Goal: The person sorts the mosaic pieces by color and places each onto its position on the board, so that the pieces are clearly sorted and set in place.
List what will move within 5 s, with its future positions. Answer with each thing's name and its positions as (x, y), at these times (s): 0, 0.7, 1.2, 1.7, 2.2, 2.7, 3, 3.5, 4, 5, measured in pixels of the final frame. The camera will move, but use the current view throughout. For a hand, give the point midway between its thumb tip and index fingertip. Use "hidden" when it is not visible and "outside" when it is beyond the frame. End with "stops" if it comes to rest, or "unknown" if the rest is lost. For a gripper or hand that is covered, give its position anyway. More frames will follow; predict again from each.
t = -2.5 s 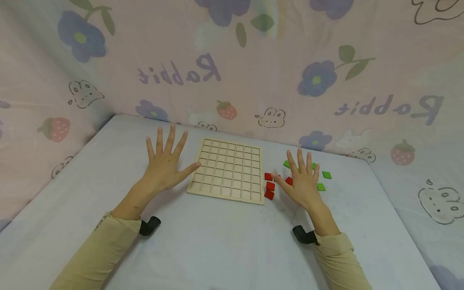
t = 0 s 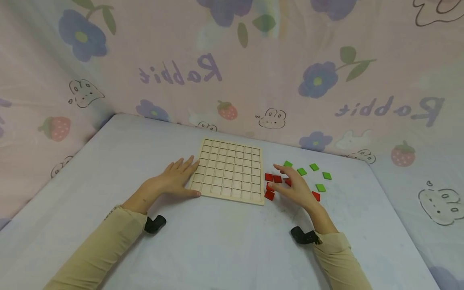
red square mosaic tile: (270, 187) (270, 187) (270, 187) (270, 187) (271, 187) (270, 187) (269, 187) (269, 185) (267, 179) (251, 171)
right hand: (274, 176) (273, 185) (273, 187) (275, 188) (273, 189) (273, 188) (273, 189) (273, 188) (269, 181) (253, 173)

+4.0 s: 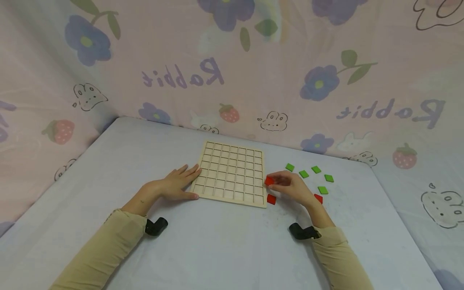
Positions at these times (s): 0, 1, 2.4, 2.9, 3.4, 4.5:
red square mosaic tile: (269, 181) (253, 173) (230, 164) (223, 161) (217, 158) (207, 157)
right hand: (271, 184) (255, 175) (231, 164) (224, 161) (218, 158) (208, 158)

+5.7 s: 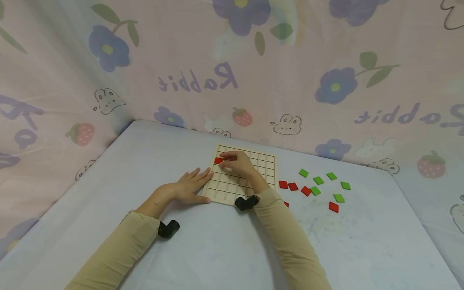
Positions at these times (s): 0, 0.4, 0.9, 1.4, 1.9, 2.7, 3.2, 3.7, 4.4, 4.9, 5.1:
right hand: (221, 160) (224, 161) (229, 163) (236, 165) (242, 166) (253, 168) (262, 169) (267, 171) (274, 174) (279, 176) (281, 177)

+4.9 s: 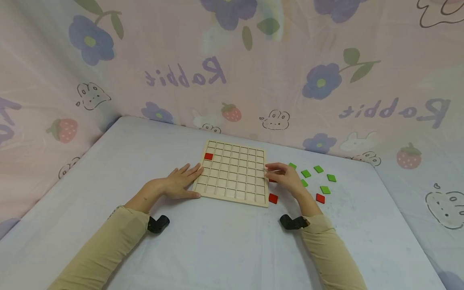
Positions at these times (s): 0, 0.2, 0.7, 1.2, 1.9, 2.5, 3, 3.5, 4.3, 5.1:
red square mosaic tile: (272, 180) (272, 180) (272, 180) (272, 180) (273, 178) (272, 177) (272, 175) (269, 171) (255, 167) (243, 163)
right hand: (268, 171) (270, 172) (274, 175) (276, 178) (276, 179) (276, 179) (276, 176) (271, 173) (258, 168) (246, 163)

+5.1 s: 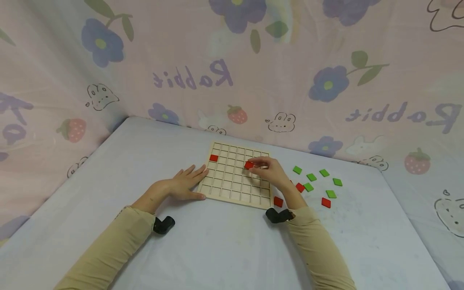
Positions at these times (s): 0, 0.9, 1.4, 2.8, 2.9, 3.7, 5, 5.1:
red square mosaic tile: (249, 165) (236, 160) (231, 158) (223, 159) stops
right hand: (251, 166) (237, 161) (231, 159) (224, 159) (224, 160) (234, 159) (253, 167) (255, 168)

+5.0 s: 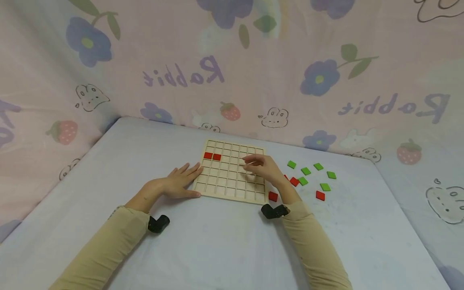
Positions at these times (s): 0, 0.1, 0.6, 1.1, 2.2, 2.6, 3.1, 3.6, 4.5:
right hand: (247, 164) (248, 165) (254, 169) (259, 172) (270, 183) (274, 188) (277, 194) stops

